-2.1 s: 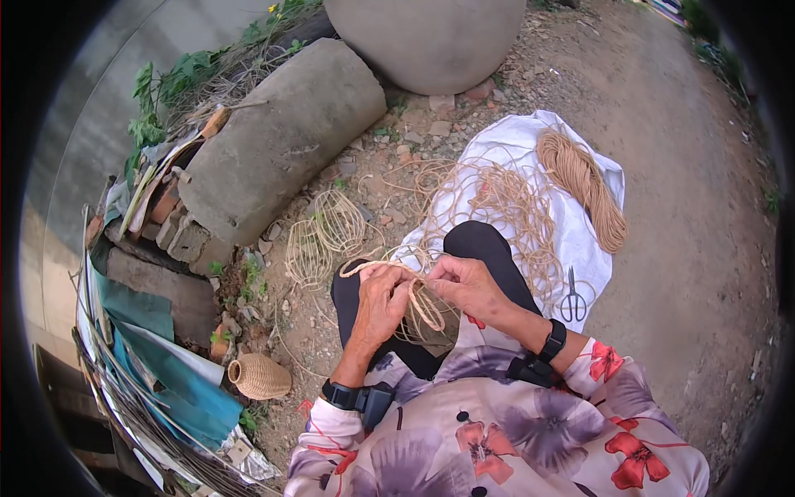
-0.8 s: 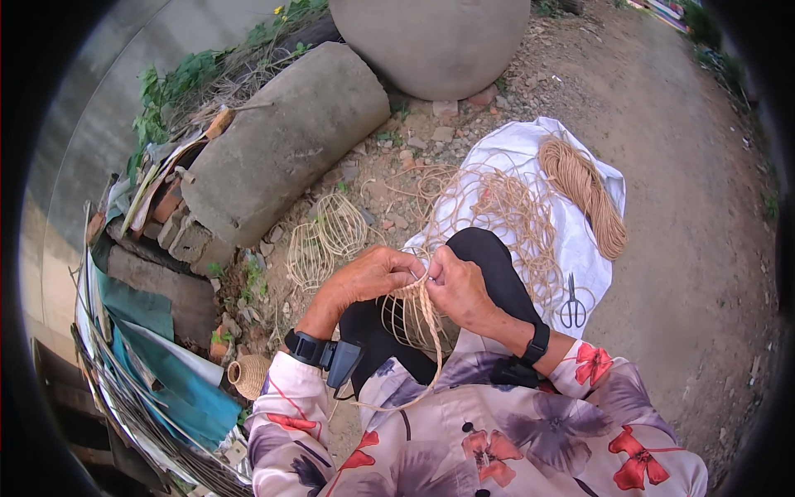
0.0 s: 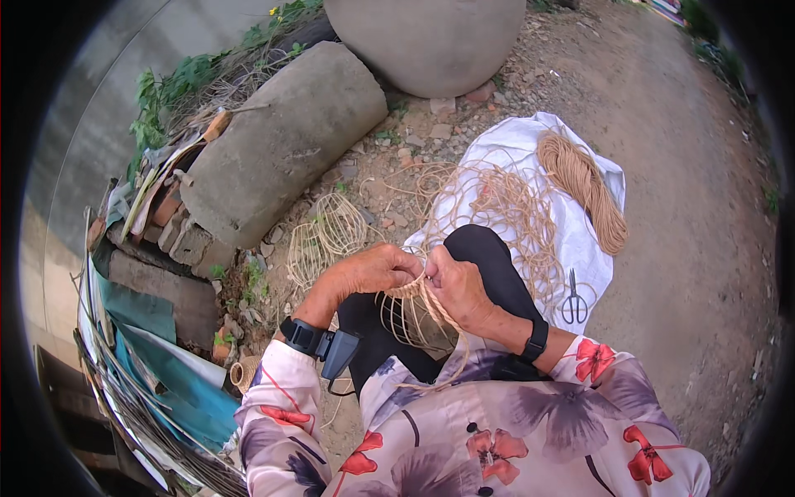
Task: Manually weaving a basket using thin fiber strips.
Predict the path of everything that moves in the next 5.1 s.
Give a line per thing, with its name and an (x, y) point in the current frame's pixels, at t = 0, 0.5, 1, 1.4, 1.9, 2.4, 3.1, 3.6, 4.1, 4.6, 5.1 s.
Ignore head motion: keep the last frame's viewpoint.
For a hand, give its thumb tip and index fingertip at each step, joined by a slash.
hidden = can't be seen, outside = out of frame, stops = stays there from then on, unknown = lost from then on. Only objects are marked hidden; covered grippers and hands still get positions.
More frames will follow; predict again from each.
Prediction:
twisted tan fiber strand: (457, 333) (362, 234) (278, 246) (384, 270) (367, 268) (427, 150) (400, 315) (401, 317) (397, 298) (396, 288) (407, 250)
left hand: (407, 283)/(416, 280) (327, 221)/(329, 218) (173, 216)/(173, 212) (364, 273)/(356, 271) (415, 294)/(412, 282) (401, 283)/(397, 279) (412, 286)/(400, 282) (409, 284)/(402, 277) (409, 286)/(403, 274) (409, 286)/(407, 272) (413, 280)/(418, 256)
right hand: (423, 279)/(433, 267) (454, 257)/(458, 254) (389, 278)/(398, 271) (388, 250)/(375, 254) (386, 256)/(366, 259) (478, 204)/(447, 193) (425, 290)/(429, 289) (432, 294)/(432, 288) (435, 296)/(435, 287) (428, 293)/(430, 285) (433, 306)/(432, 300)

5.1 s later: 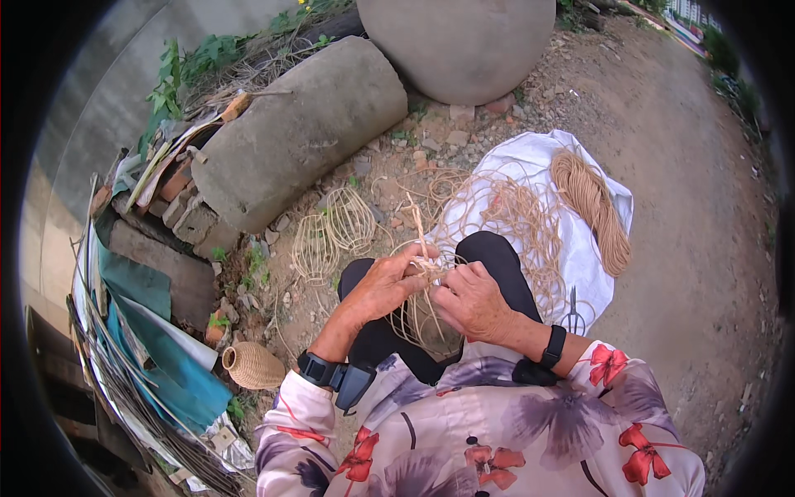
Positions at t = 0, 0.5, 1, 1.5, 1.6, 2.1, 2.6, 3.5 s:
twisted tan fiber strand: (422, 248) (437, 289) (429, 275) (475, 291) (466, 293) (449, 297) (447, 307) (451, 307)
left hand: (425, 280)/(433, 256) (428, 286)/(423, 258) (417, 274)/(411, 267) stops
right hand: (442, 307)/(443, 301) (469, 320)/(470, 314) (461, 313)/(472, 304) (520, 283)/(526, 285) (497, 288)/(507, 284) (474, 315)/(485, 318) (470, 331)/(477, 322) (466, 328)/(470, 317)

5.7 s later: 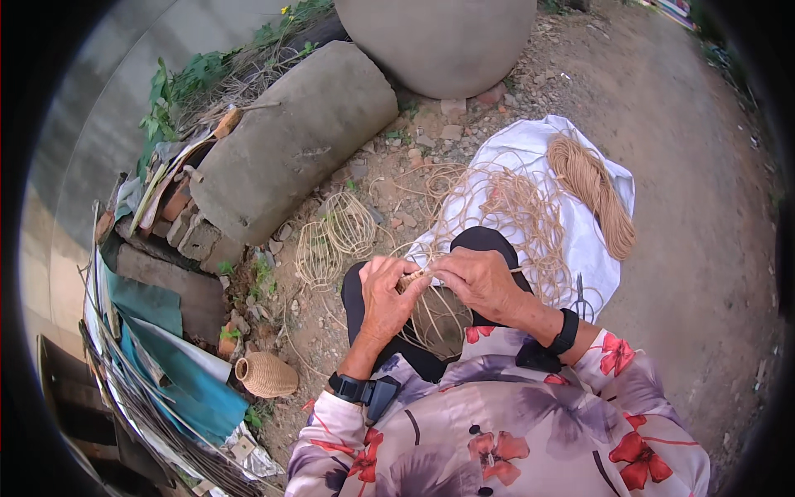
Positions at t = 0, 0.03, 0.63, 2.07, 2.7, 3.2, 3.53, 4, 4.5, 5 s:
twisted tan fiber strand: (437, 271) (437, 271) (426, 276) (500, 286) (450, 272) (318, 236) (284, 168) (394, 190) (509, 275) (470, 285)
left hand: (429, 281)/(416, 273) (428, 282)/(415, 274) (417, 280)/(413, 275) (413, 286)/(420, 277) (419, 272)/(417, 267) (250, 194)/(256, 190) (187, 160)/(197, 141) (397, 285)/(385, 264) (380, 277)/(362, 260) (430, 278)/(440, 281)
right hand: (443, 275)/(438, 263) (441, 274)/(439, 265) (429, 281)/(437, 277) (429, 289)/(436, 288) (473, 279)/(478, 279) (465, 258)/(470, 257) (409, 259)/(412, 260) (448, 242)/(436, 259) (593, 235)/(585, 235) (490, 307)/(482, 305)

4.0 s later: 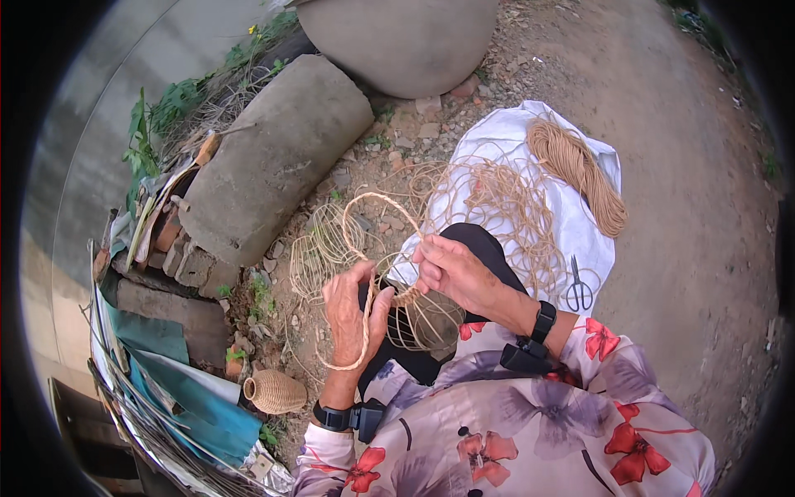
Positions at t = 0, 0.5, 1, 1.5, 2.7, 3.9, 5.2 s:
twisted tan fiber strand: (366, 199) (498, 267) (452, 283) (455, 252) (420, 202) (446, 252) (443, 305)
left hand: (381, 291)/(366, 272) (363, 285)/(344, 271) (408, 281)/(421, 283) (419, 291)/(423, 282) (405, 294)/(401, 288) (413, 278)/(423, 261) (409, 303)/(398, 292)
right hand: (425, 243)/(416, 261) (579, 216)/(571, 217) (475, 303)/(468, 301) (448, 305)/(444, 302) (427, 299)/(438, 291) (425, 308)/(436, 303) (477, 323)/(480, 319)

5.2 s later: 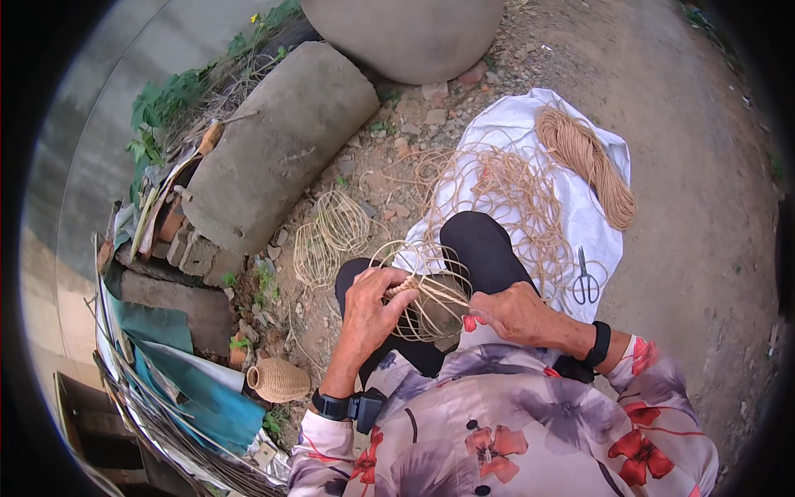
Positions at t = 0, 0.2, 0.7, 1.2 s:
twisted tan fiber strand: (447, 296) (445, 298) (423, 261) (456, 245)
left hand: (412, 294)/(401, 283) (410, 292)/(402, 280) (424, 287)/(409, 272) (413, 268)/(397, 249)
right hand: (482, 315)/(485, 312) (471, 321)/(477, 318) (434, 265)/(442, 263) (426, 250)/(427, 242)

